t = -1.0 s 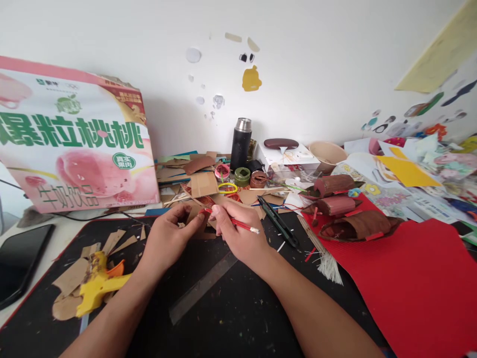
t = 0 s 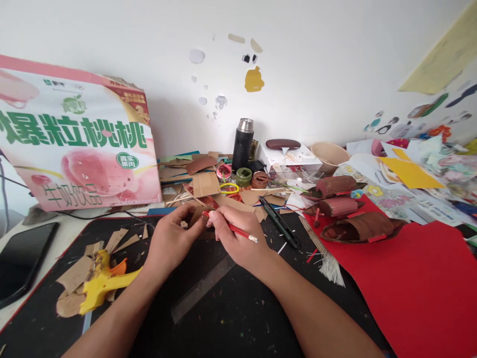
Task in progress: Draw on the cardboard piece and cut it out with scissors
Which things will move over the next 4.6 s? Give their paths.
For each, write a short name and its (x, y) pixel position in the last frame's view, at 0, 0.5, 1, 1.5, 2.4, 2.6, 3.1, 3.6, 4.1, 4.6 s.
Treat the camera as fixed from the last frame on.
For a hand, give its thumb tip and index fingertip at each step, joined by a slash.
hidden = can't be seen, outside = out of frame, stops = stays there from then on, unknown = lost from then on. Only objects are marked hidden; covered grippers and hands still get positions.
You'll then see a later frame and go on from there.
L-shaped brown cardboard piece: (200, 221) (200, 220) (200, 219) (199, 229) (200, 235) (202, 224) (200, 215) (197, 214) (187, 220) (187, 222)
red pencil: (233, 228) (234, 226) (235, 224) (238, 217) (232, 216) (237, 212) (239, 209) (233, 215) (228, 221) (224, 223)
left hand: (208, 216)/(200, 222) (208, 216)/(199, 224) (211, 214)/(204, 219) (208, 214)/(203, 212) (211, 221)/(207, 216) (207, 217)/(213, 213) (204, 214)/(214, 209) (212, 211)/(211, 213) (206, 223)/(207, 219) (205, 229)/(205, 223)
right hand: (213, 213)/(216, 233) (213, 211)/(217, 232) (216, 209)/(217, 229) (216, 204)/(216, 215) (207, 217)/(210, 223) (211, 209)/(214, 216) (214, 204)/(219, 214) (208, 210)/(214, 218) (202, 218)/(209, 225) (198, 231)/(208, 236)

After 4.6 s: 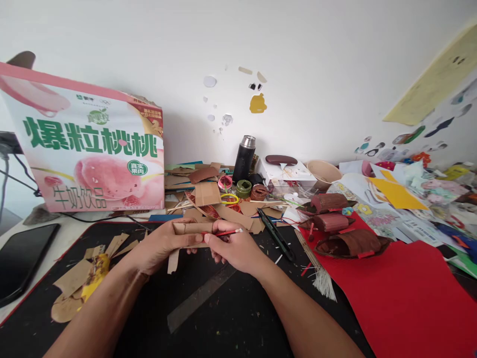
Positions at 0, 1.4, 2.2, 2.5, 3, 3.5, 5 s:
L-shaped brown cardboard piece: (191, 230) (195, 210) (194, 205) (198, 207) (199, 208) (199, 207) (195, 205)
red pencil: (225, 233) (229, 230) (243, 224) (241, 226) (240, 227) (240, 225) (237, 230)
left hand: (207, 237)/(207, 232) (215, 222)/(210, 218) (212, 216)/(206, 211) (213, 220)/(209, 214) (213, 223)/(210, 216) (215, 220)/(210, 214) (211, 218)/(204, 209)
right hand: (200, 238)/(209, 244) (210, 220)/(216, 232) (235, 208)/(222, 226) (231, 209)/(220, 229) (227, 211)/(218, 231) (228, 209)/(218, 229) (223, 214)/(215, 232)

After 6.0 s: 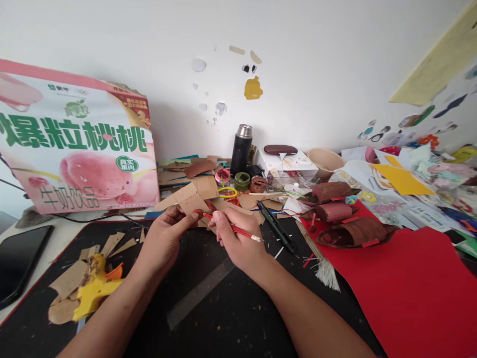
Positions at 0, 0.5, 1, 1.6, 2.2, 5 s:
L-shaped brown cardboard piece: (189, 200) (189, 200) (189, 199) (190, 198) (201, 205) (202, 227)
red pencil: (234, 228) (233, 228) (232, 229) (242, 217) (237, 218) (223, 220)
left hand: (205, 213)/(200, 204) (205, 213)/(201, 204) (203, 211)/(200, 202) (205, 211)/(204, 207) (214, 218)/(212, 219) (289, 146)/(283, 147)
right hand: (215, 212)/(210, 230) (215, 213)/(211, 231) (213, 216)/(209, 233) (224, 200)/(221, 212) (218, 207)/(218, 214) (203, 217)/(201, 215)

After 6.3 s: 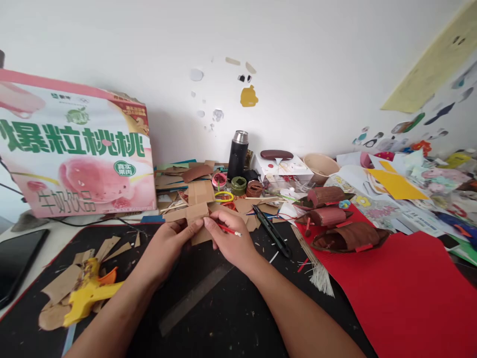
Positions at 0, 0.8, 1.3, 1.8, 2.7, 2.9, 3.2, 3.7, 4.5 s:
L-shaped brown cardboard piece: (197, 217) (171, 205) (176, 204) (163, 200) (167, 204) (147, 199) (154, 200) (158, 201) (164, 201)
red pencil: (225, 229) (202, 247) (192, 252) stops
left hand: (206, 219)/(198, 223) (181, 206)/(174, 211) (185, 208)/(178, 215) (168, 203)/(169, 210) (174, 213)/(170, 228) (156, 203)/(156, 211) (163, 204)/(162, 208) (167, 207)/(163, 212) (172, 203)/(170, 211)
right hand: (202, 217)/(203, 224) (201, 242)/(191, 237) (196, 235)/(189, 235) (210, 245)/(208, 245) (190, 274)/(191, 277) (213, 244)/(214, 251) (232, 210)/(233, 211) (227, 203)/(229, 199) (235, 205)/(238, 200)

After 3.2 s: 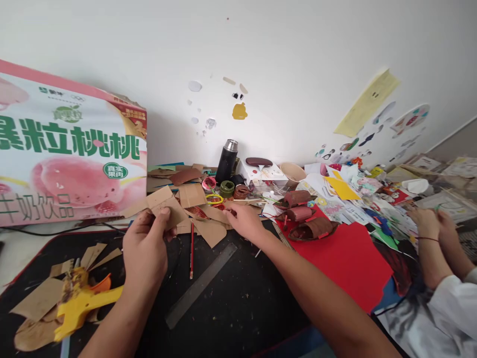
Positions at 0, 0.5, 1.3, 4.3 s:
red and yellow scissors: (213, 200) (213, 200) (216, 198) (233, 288)
left hand: (172, 207)/(168, 211) (175, 209)/(168, 215) (179, 206)/(173, 214) (181, 224)/(187, 215)
right hand: (224, 212)/(224, 213) (218, 205)/(219, 202) (225, 207)/(227, 202) (223, 337)/(228, 330)

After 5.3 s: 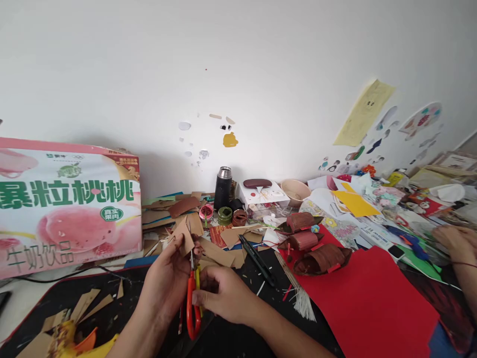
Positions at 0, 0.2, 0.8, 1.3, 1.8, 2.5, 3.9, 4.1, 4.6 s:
L-shaped brown cardboard piece: (183, 236) (175, 233) (183, 233) (168, 233) (162, 235) (154, 242) (142, 233) (144, 233) (157, 238)
red and yellow scissors: (193, 283) (188, 277) (202, 276) (217, 259) (215, 266) (202, 253) (193, 275) (192, 276) (198, 275)
left hand: (188, 237)/(189, 233) (177, 234)/(179, 228) (187, 232)/(186, 232) (181, 235)/(166, 244) (172, 242)/(158, 245) (174, 241)/(166, 241) (139, 236)/(132, 239) (139, 236)/(133, 239) (155, 238)/(152, 242)
right hand: (176, 308)/(197, 293) (172, 299)/(189, 284) (190, 290)/(201, 270) (225, 256)/(206, 259) (225, 256)/(204, 263) (194, 243)/(191, 251) (193, 285)/(171, 272) (197, 282)/(169, 276) (181, 275)/(179, 279)

